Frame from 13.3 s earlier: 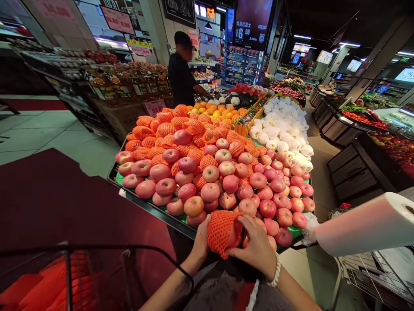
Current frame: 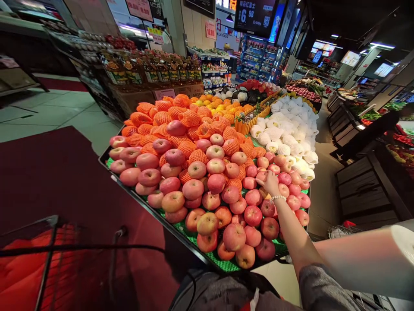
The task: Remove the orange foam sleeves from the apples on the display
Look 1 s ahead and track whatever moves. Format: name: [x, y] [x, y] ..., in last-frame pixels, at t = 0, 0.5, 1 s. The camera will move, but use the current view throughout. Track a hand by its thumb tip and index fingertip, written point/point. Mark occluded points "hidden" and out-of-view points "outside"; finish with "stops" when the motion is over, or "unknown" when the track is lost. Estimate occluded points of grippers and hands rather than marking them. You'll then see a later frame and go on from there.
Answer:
right hand: [256, 179]/[265, 173] [248, 217]/[254, 197] [235, 255]/[232, 235]

